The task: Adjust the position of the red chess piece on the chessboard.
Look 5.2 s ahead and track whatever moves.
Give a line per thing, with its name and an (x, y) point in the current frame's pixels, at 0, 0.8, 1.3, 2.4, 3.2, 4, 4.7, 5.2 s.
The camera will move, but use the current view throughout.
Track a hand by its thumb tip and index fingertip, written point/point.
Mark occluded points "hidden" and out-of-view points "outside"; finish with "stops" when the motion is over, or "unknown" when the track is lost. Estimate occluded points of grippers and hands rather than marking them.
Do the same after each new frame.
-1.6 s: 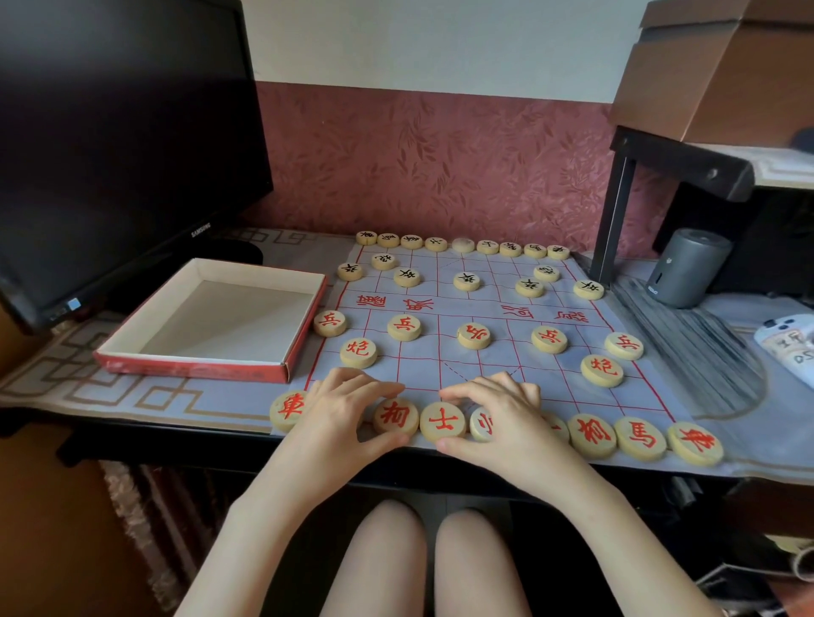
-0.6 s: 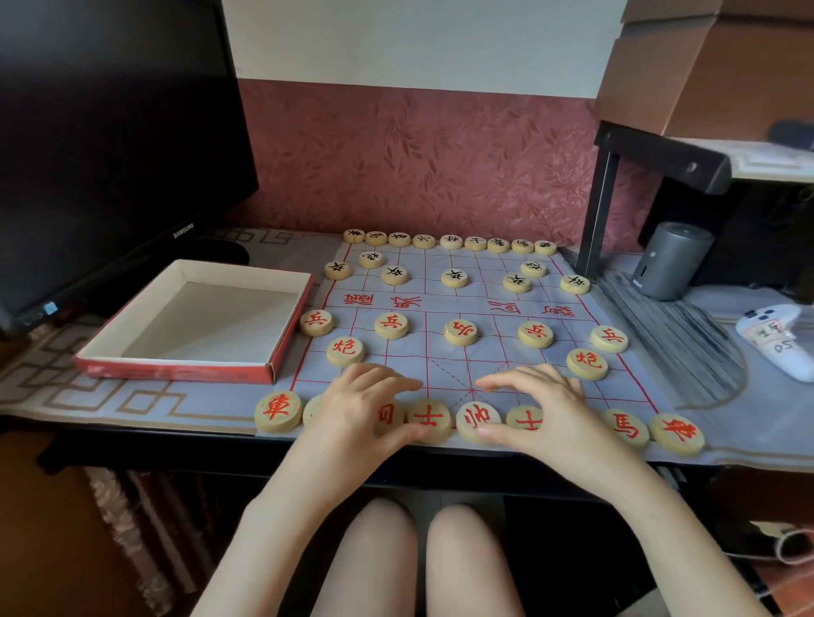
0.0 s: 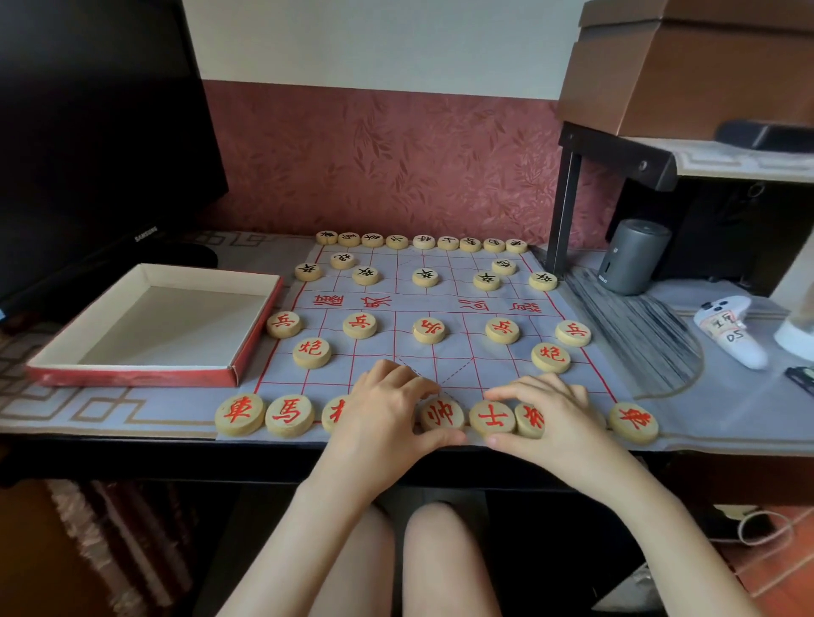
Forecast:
left hand: (471, 438)/(442, 387) (469, 438)/(456, 386) (554, 431)/(537, 384) (564, 429)/(548, 402) (588, 445)/(596, 430) (587, 441)/(597, 426) (563, 374)/(573, 358) (552, 361)/(557, 332)
right hand: (482, 433)/(479, 393) (480, 433)/(477, 390) (579, 435)/(574, 391) (580, 436)/(573, 394) (625, 438)/(620, 395) (625, 445)/(623, 406) (613, 375)/(605, 347) (566, 338)/(567, 308)

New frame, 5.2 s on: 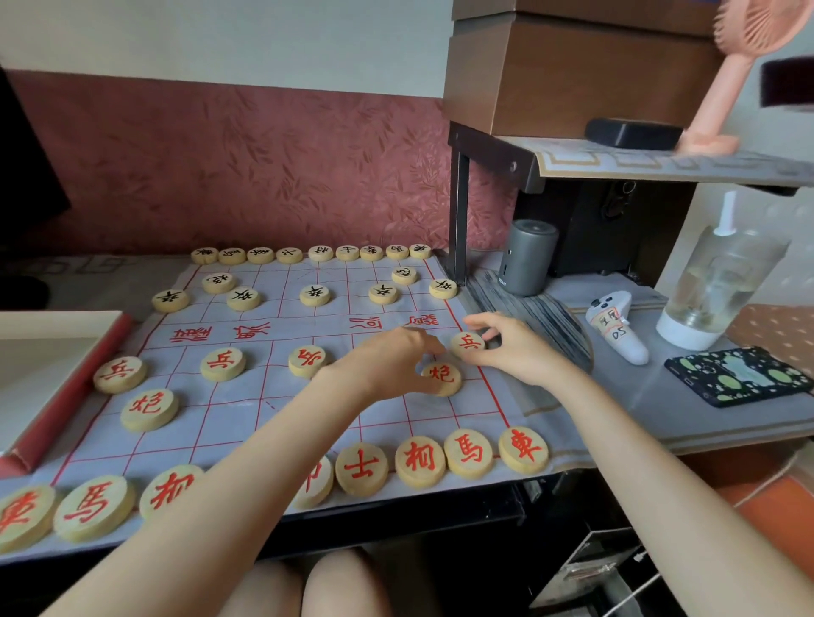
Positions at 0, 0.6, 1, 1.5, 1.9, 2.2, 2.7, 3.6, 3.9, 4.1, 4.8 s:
left hand: (440, 383)/(448, 348) (450, 392)/(455, 355) (457, 390)/(450, 350) (436, 374)/(426, 342) (390, 355)/(384, 333) (374, 353)/(376, 331) (320, 372)/(315, 332) (324, 356)/(322, 334) (325, 357)/(324, 331) (320, 363)/(324, 330) (160, 389)/(168, 354)
right hand: (459, 353)/(460, 318) (462, 360)/(459, 330) (462, 361)/(460, 331) (465, 361)/(458, 329) (466, 362)/(462, 331) (464, 356)/(465, 322) (376, 364)/(393, 332) (390, 363)/(387, 334) (389, 364)/(387, 335) (391, 368)/(387, 333) (254, 364)/(247, 331)

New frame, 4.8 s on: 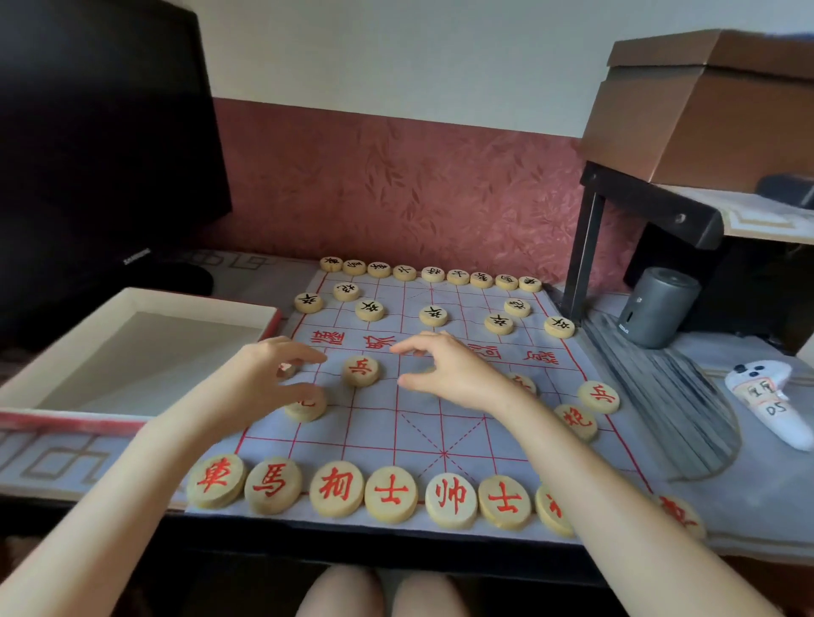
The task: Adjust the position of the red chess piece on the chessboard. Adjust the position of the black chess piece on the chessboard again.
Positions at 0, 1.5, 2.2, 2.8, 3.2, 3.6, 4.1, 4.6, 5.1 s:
left hand: (320, 387)/(327, 355) (239, 361)/(251, 342) (268, 324)/(278, 310) (320, 306)/(310, 278) (319, 312)/(318, 289) (316, 312)/(319, 288) (315, 312)/(320, 288) (319, 314)/(310, 274) (418, 311)/(418, 288)
right hand: (396, 377)/(388, 345) (273, 373)/(272, 340) (314, 334)/(318, 314) (362, 314)/(357, 292) (352, 313)/(365, 296) (349, 311)/(365, 296) (351, 312)/(366, 298) (371, 307)/(384, 284) (487, 323)/(483, 301)

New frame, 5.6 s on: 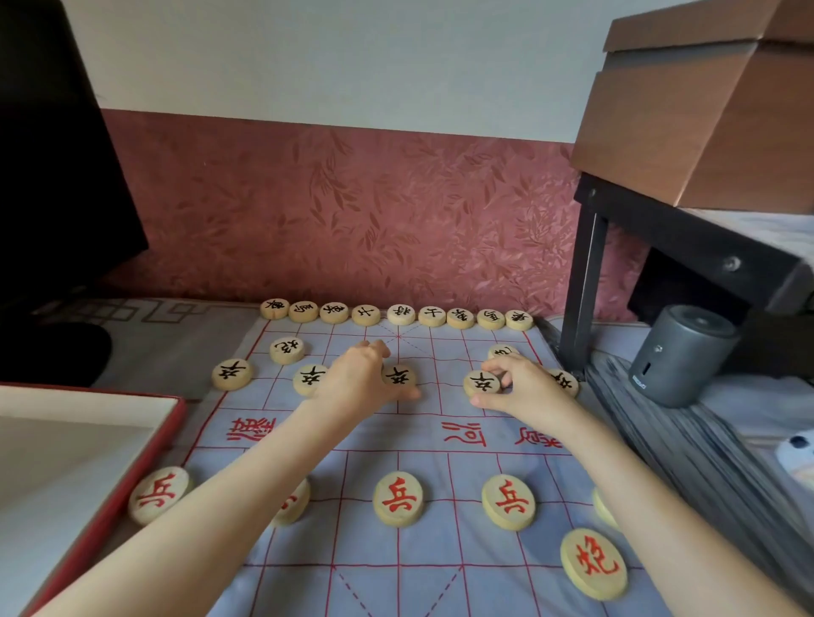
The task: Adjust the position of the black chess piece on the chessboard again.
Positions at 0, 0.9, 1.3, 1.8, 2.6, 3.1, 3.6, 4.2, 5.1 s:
left hand: (419, 390)/(387, 352) (410, 392)/(397, 355) (463, 371)/(461, 342) (508, 357)/(516, 329) (520, 365)/(497, 340) (520, 365)/(497, 334) (491, 342)/(475, 322) (493, 323)/(484, 285) (501, 321)/(486, 308)
right hand: (468, 397)/(478, 366) (474, 392)/(481, 352) (554, 393)/(553, 360) (545, 390)/(543, 363) (543, 391)/(544, 369) (543, 395)/(545, 370) (549, 351)/(547, 333) (499, 329)/(517, 303) (522, 325)/(519, 315)

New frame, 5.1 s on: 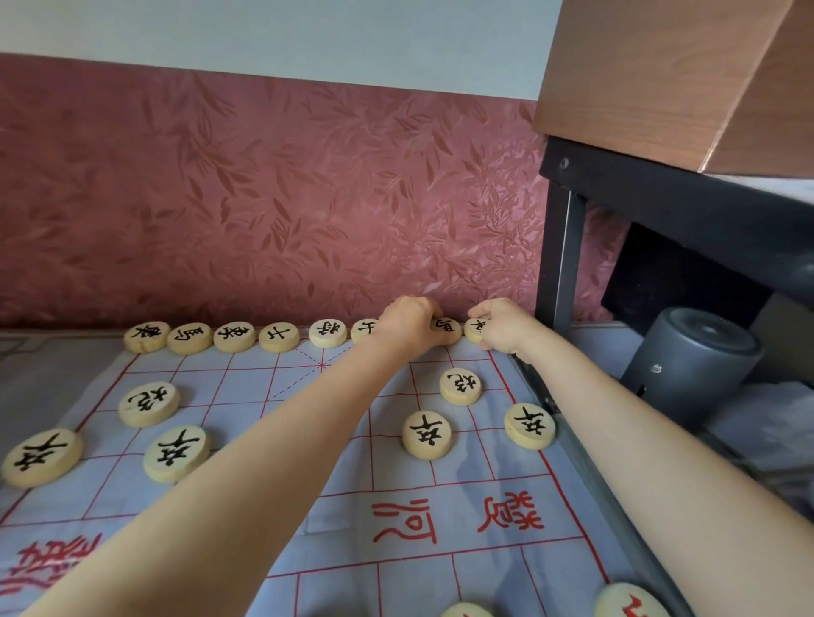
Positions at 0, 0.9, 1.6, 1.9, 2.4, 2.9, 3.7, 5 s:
left hand: (457, 333)/(438, 315) (380, 336)/(364, 310) (379, 335)/(368, 320) (377, 340)/(369, 308) (280, 352)/(288, 310) (282, 343)/(292, 310) (307, 335)/(292, 302) (303, 332)/(297, 310)
right hand: (482, 337)/(479, 322) (402, 339)/(401, 307) (392, 334)/(398, 311) (390, 334)/(394, 301) (321, 344)/(327, 309) (312, 342)/(320, 314) stops

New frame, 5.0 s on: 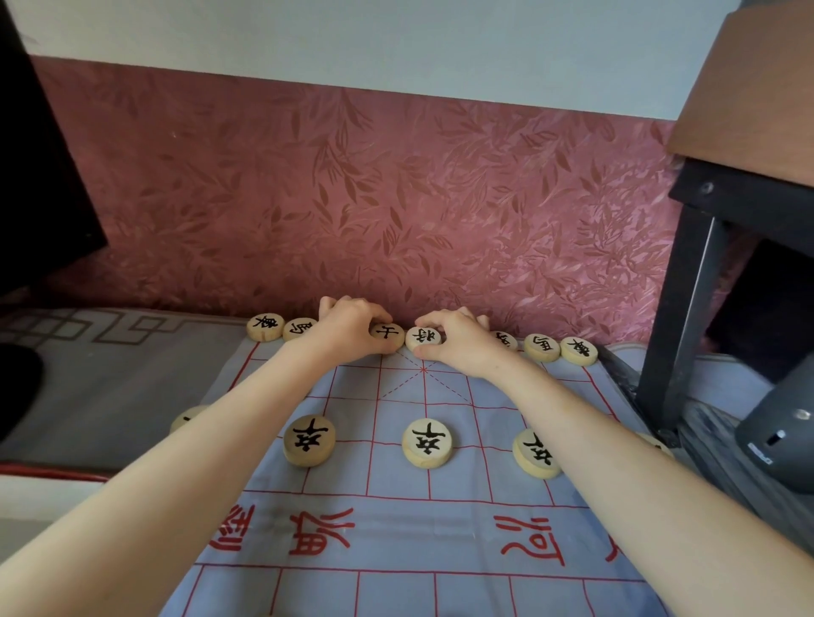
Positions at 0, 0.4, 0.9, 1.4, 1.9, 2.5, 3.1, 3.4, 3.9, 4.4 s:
black horse chess piece: (300, 329) (300, 329) (301, 330) (301, 330) (303, 331) (304, 329) (300, 333) (300, 335) (294, 334) (283, 334)
left hand: (403, 336)/(395, 314) (402, 335)/(394, 315) (374, 305)/(371, 286) (304, 336)/(308, 303) (313, 328)/(312, 298) (317, 330)/(321, 300) (325, 341)/(313, 312) (318, 345)/(320, 314) (309, 334)/(307, 293) (259, 340)/(260, 302)
right hand: (412, 347)/(414, 317) (416, 347)/(415, 315) (400, 334)/(405, 310) (335, 338)/(337, 306) (323, 335)/(331, 316) (337, 341)/(335, 310) (328, 344)/(336, 314) (332, 339)/(333, 312) (325, 338)/(332, 304) (255, 404)/(258, 355)

